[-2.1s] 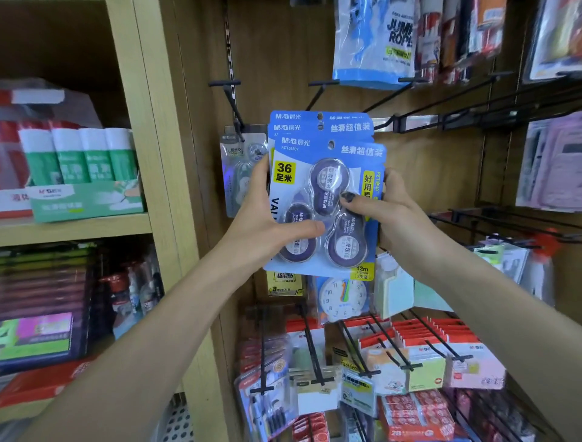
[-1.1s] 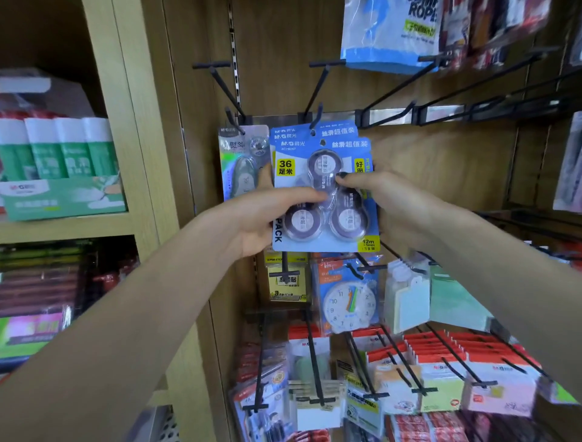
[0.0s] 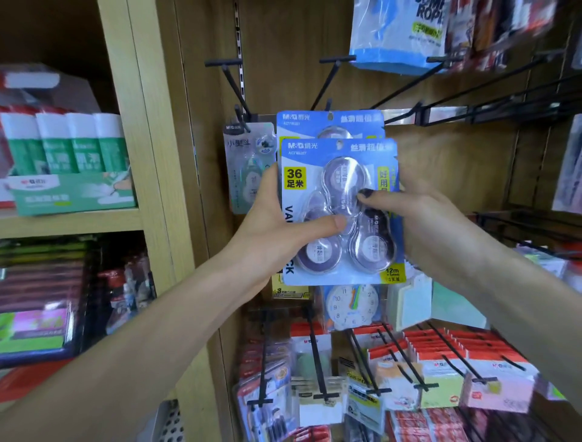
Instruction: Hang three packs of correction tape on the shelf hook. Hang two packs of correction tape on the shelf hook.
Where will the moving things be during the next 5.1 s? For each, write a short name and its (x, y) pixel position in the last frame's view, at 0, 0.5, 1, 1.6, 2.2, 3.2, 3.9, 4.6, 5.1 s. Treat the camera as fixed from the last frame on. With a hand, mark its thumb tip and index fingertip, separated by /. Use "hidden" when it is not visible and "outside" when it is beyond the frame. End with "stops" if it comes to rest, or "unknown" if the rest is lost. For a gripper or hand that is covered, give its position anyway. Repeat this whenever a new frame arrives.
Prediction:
stack of blue correction tape packs: (339, 202) (338, 192) (326, 186) (321, 193) (327, 167) (315, 168) stops
left hand: (341, 226)/(313, 167) (335, 212)/(308, 159) (327, 191)/(286, 170) (328, 191)/(304, 183) (323, 178)/(302, 151) (320, 206)/(308, 156) (292, 248)/(293, 225) outside outside
right hand: (361, 199)/(354, 175) (358, 185)/(350, 165) (339, 178)/(326, 177) (331, 181)/(323, 176) (345, 157)/(348, 139) (324, 161)/(334, 154) (317, 200)/(323, 179) outside outside

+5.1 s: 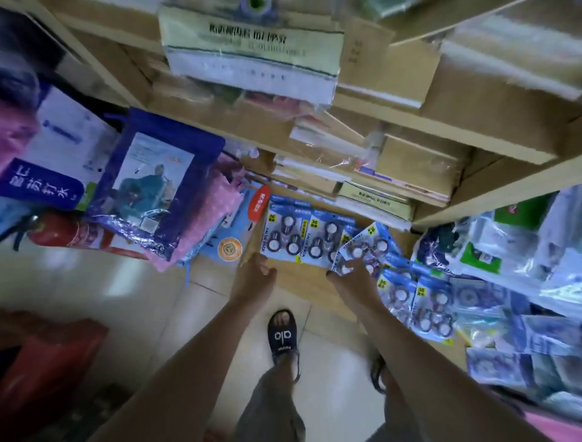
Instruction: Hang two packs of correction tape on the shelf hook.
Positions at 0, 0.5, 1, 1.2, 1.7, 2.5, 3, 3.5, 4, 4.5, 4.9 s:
stack of blue correction tape packs: (298, 234) (297, 234) (299, 237) (298, 235) (285, 211) outside hidden hidden hidden hidden hidden
left hand: (273, 270)/(266, 258) (286, 243)/(259, 222) (289, 244)/(270, 227) (286, 246)/(274, 227) (274, 222)/(258, 190) unknown
right hand: (328, 273)/(341, 267) (308, 258)/(321, 210) (312, 249)/(325, 212) (313, 244)/(322, 225) (307, 221)/(313, 212) unknown

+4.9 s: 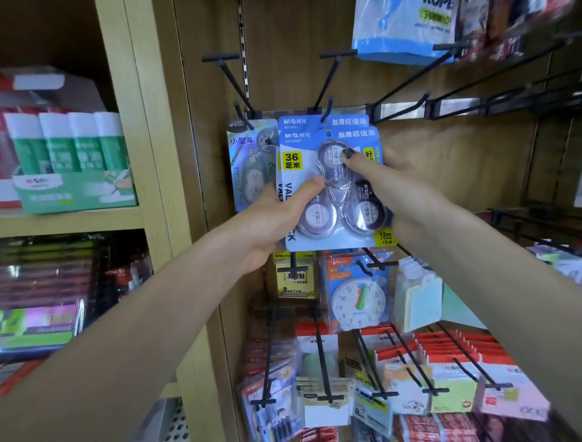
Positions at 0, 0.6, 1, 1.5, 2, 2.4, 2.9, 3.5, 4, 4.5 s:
stack of blue correction tape packs: (335, 185) (334, 194) (337, 199) (339, 176) (336, 182) (329, 175) (339, 179) (334, 160) (325, 169) (322, 167)
left hand: (323, 176)/(312, 178) (323, 178)/(317, 183) (322, 203)/(309, 174) (325, 181)/(305, 148) (323, 178)/(296, 161) (314, 171)/(278, 149) (341, 190)/(304, 168) (321, 179)/(286, 153) (316, 180)/(289, 128) (309, 177)/(296, 127)
right hand: (340, 152)/(341, 151) (336, 165)/(340, 167) (351, 167)/(353, 142) (354, 148)/(359, 113) (345, 152)/(351, 135) (335, 145)/(348, 138) (352, 147)/(355, 144) (348, 129)/(358, 126) (335, 139)/(350, 137) (331, 145)/(345, 139)

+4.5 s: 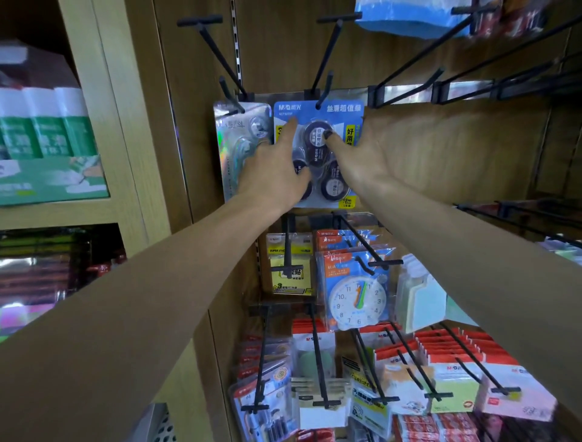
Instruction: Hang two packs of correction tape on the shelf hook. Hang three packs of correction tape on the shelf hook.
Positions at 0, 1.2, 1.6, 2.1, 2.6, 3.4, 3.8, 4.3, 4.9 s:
left hand: (305, 166)/(291, 110) outside outside outside outside outside outside outside outside
right hand: (329, 130)/(345, 125) outside outside outside outside outside outside outside outside

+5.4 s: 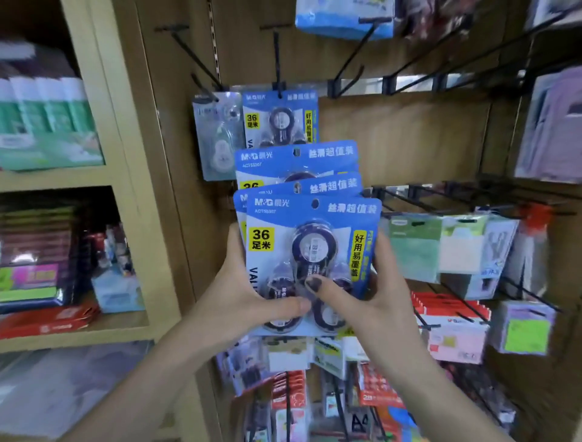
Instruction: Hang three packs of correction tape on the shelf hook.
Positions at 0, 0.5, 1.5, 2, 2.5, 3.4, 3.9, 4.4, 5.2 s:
stack of blue correction tape packs: (307, 251) (289, 163) (286, 163) (288, 152) (289, 175) (286, 146) (285, 149) (288, 147) (279, 129)
left hand: (298, 305)/(275, 225) (290, 207)/(255, 135) (283, 189)/(264, 144) (291, 164)/(283, 145) (292, 185)/(267, 151) (277, 170)/(257, 108) (278, 164)/(245, 112) (281, 159)/(256, 144) (267, 141)/(241, 128)
right hand: (315, 283)/(335, 229) (294, 176)/(309, 140) (285, 162)/(302, 142) (283, 144)/(290, 140) (291, 168)/(294, 162) (283, 153)/(299, 117) (283, 150)/(290, 132) (279, 147)/(300, 129) (275, 130)/(300, 103)

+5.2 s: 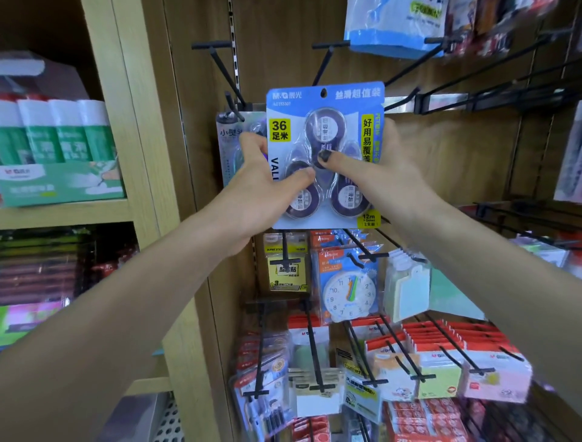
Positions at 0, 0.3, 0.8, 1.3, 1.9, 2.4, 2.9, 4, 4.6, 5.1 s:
left hand: (310, 169)/(278, 154) (308, 167)/(278, 151) (305, 171)/(270, 149) (269, 220)/(242, 188) outside outside outside outside outside outside
right hand: (321, 158)/(345, 127) (318, 155)/(343, 133) (315, 162)/(339, 146) (357, 207)/(389, 155) outside outside outside outside outside outside

